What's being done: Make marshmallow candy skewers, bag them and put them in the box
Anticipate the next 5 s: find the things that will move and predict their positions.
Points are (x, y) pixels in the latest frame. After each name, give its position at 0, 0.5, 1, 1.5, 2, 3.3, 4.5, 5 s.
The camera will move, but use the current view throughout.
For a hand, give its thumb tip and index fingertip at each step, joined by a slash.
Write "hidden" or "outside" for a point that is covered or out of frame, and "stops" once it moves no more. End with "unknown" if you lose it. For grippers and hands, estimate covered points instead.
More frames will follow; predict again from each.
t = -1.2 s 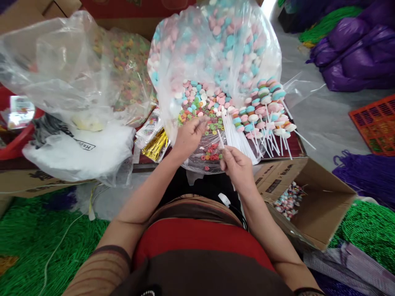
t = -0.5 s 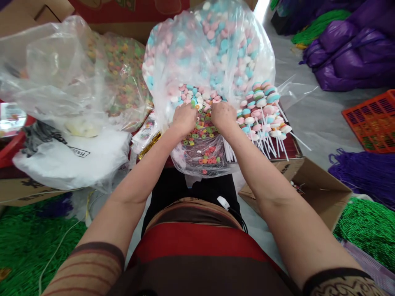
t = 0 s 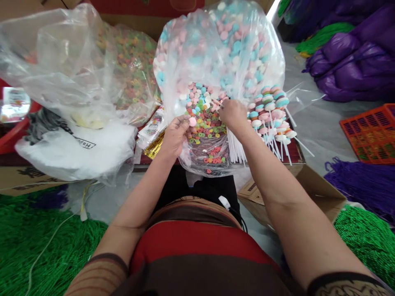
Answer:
white plastic skewer stick: (230, 130) (228, 126) (225, 133) (224, 153) (216, 154) (235, 149) (219, 151) (221, 156)
pink marshmallow: (193, 122) (212, 130) (212, 132) (204, 135) (208, 137) (235, 150) (222, 156) (224, 159)
left hand: (192, 119)/(189, 118) (208, 123)/(209, 125) (214, 135)/(216, 132) (210, 131)/(206, 134) (212, 136)/(206, 136) (206, 121)/(204, 120) (214, 139)/(208, 133) (212, 137)/(206, 137)
right hand: (222, 109)/(221, 108) (215, 130)/(214, 132) (212, 133)/(213, 135) (221, 156)/(212, 144) (215, 160)/(206, 155) (234, 157)/(227, 162) (223, 163)/(215, 167) (226, 167)/(218, 171)

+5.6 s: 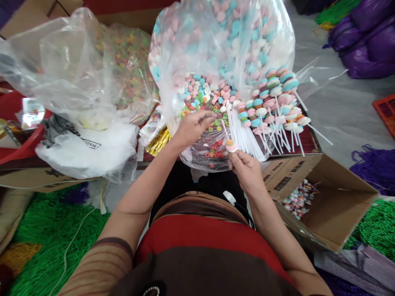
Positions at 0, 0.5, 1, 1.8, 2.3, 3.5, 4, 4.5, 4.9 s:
white plastic skewer stick: (228, 140) (234, 144) (232, 144) (229, 144) (226, 143) (240, 121) (232, 123) (223, 138) (219, 146)
pink marshmallow: (231, 148) (237, 149) (234, 150) (232, 151) (228, 149) hidden (233, 122) (225, 145) (222, 152)
orange gummy ring: (230, 143) (234, 145) (232, 146) (230, 146) (227, 144) hidden (233, 116) (223, 139) (220, 147)
blue marshmallow: hidden hidden hidden hidden hidden (232, 128) (218, 132) (207, 127) (210, 127)
left hand: (216, 118)/(215, 121) (193, 107)/(196, 106) unknown
right hand: (229, 151)/(226, 164) (234, 153)/(228, 160) (232, 155)/(224, 161) (230, 154)/(224, 161) (229, 151)/(225, 164) (231, 129)/(232, 133) (219, 132)/(222, 131) (225, 150)/(218, 156) (223, 159)/(216, 162)

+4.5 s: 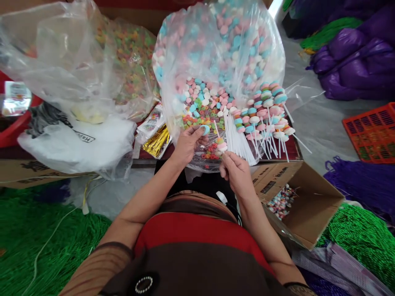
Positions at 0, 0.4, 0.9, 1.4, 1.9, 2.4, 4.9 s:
white plastic skewer stick: (220, 141) (216, 148) (216, 152) (223, 145) (240, 146) (236, 148) (212, 148)
pink marshmallow: (222, 147) (218, 154) (218, 156) (225, 152) (240, 150) (237, 150) (212, 150)
orange gummy ring: (220, 141) (216, 150) (216, 152) (224, 148) (240, 146) (236, 147) hidden
blue marshmallow: (206, 129) (208, 130) (209, 136) (223, 144) (239, 142) (236, 142) (212, 140)
left hand: (207, 126)/(202, 128) (209, 127)/(205, 127) (209, 136)/(210, 133) (217, 145)/(222, 139) (202, 127)/(202, 128) (205, 129)/(207, 129) unknown
right hand: (221, 152)/(215, 157) (219, 160)/(212, 163) (220, 163)/(212, 166) (224, 154)/(219, 160) (237, 154)/(231, 158) (237, 153)/(227, 161) (216, 149)/(207, 159)

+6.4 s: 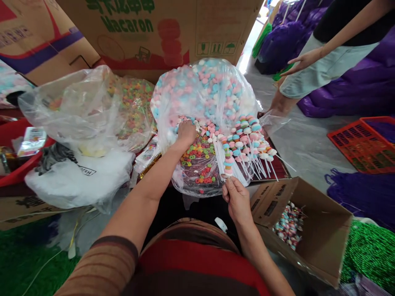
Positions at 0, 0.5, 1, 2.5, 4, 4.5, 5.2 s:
white plastic skewer stick: (228, 166) (230, 168) (229, 168) (220, 155) (214, 170) (210, 179) (206, 177)
pink marshmallow: (228, 171) (230, 171) (230, 172) (220, 157) (215, 172) (212, 182) (206, 179)
orange gummy ring: (228, 167) (230, 167) (229, 168) (220, 153) (213, 167) (209, 177) (205, 175)
blue marshmallow: (228, 163) (230, 163) (229, 164) (220, 149) (212, 163) (207, 173) (204, 172)
pink marshmallow: (227, 155) (230, 157) (228, 157) (220, 144) (211, 159) (206, 169) (203, 167)
white marshmallow: hidden hidden hidden (210, 159) (197, 157) (198, 158) (200, 159)
left hand: (196, 130)/(194, 130) (192, 129)/(193, 128) (193, 130)/(193, 129) (212, 163)/(207, 162) (200, 155)/(197, 155) (200, 158)/(196, 154) (200, 162)/(200, 157)
right hand: (226, 177)/(221, 177) (228, 176)/(223, 176) (227, 177)/(222, 177) (212, 159)/(212, 162) (212, 176)/(209, 181) (211, 186)/(207, 188) (205, 183)/(202, 187)

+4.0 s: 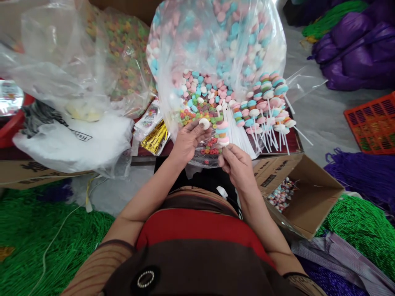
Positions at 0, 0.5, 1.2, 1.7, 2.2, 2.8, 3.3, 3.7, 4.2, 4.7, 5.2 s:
white plastic skewer stick: (223, 139) (217, 149) (213, 147) (206, 146) (227, 135) hidden hidden hidden hidden hidden hidden
pink marshmallow: (224, 141) (219, 152) (213, 149) (207, 148) (229, 138) hidden hidden hidden hidden hidden hidden
orange gummy ring: (223, 136) (216, 147) (212, 145) (204, 145) (227, 133) hidden hidden hidden hidden hidden hidden
blue marshmallow: (222, 132) (215, 143) (211, 141) (202, 142) (225, 130) hidden hidden hidden hidden hidden hidden
pink marshmallow: (221, 126) (213, 138) (210, 136) (200, 138) (224, 125) hidden hidden hidden hidden hidden hidden
white marshmallow: (204, 124) (205, 125) (207, 127) (197, 129) (221, 116) hidden hidden hidden hidden hidden hidden
white plastic skewer stick: hidden hidden hidden hidden hidden hidden hidden (227, 119) (240, 136) (240, 137) (227, 115)
left hand: (207, 122)/(204, 122) (207, 126)/(202, 121) (208, 130)/(208, 124) (202, 118)/(200, 121) (204, 119)/(204, 116) (192, 124)/(191, 119) (189, 128)/(190, 124) (189, 127)/(191, 122) (193, 110)/(192, 111) (198, 100)/(200, 102) (201, 102)/(201, 104)
right hand: (222, 145)/(216, 151) (219, 157)/(212, 159) (213, 152)/(207, 158) (211, 150)/(209, 155) (232, 142)/(224, 147) (277, 87)/(273, 87) (225, 126)/(228, 127) (228, 124)/(227, 125) (241, 137)/(239, 134) (241, 141)/(237, 144) (222, 118)/(217, 131)

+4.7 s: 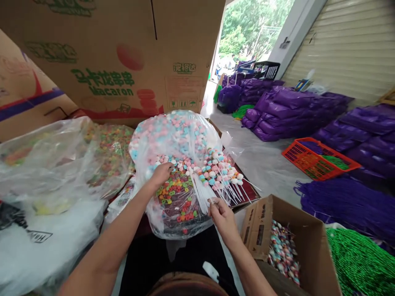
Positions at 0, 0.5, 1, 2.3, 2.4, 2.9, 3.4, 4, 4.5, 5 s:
white plastic skewer stick: (208, 198) (193, 182) (189, 185) (183, 191) (186, 192) (188, 192) (187, 191) (184, 200) (187, 193) (187, 193)
blue marshmallow: hidden (168, 173) (180, 192) (179, 193) (179, 194) (178, 195) (170, 195) (172, 196) (183, 202) (185, 202)
left hand: (172, 171)/(174, 172) (173, 175)/(173, 176) (179, 193)/(177, 190) (176, 194)/(174, 191) (176, 195)/(174, 189) (179, 197)/(180, 194) (172, 194)/(170, 193) (173, 195)/(171, 194) (184, 201)/(182, 199) (185, 202)/(185, 202)
right hand: (209, 202)/(208, 205) (189, 186)/(189, 197) (181, 189)/(180, 192) (178, 195)/(176, 197) (179, 194)/(178, 199) (180, 194)/(177, 198) (184, 197)/(181, 193) (186, 206)/(178, 203) (189, 200)/(183, 196) (187, 200)/(182, 197)

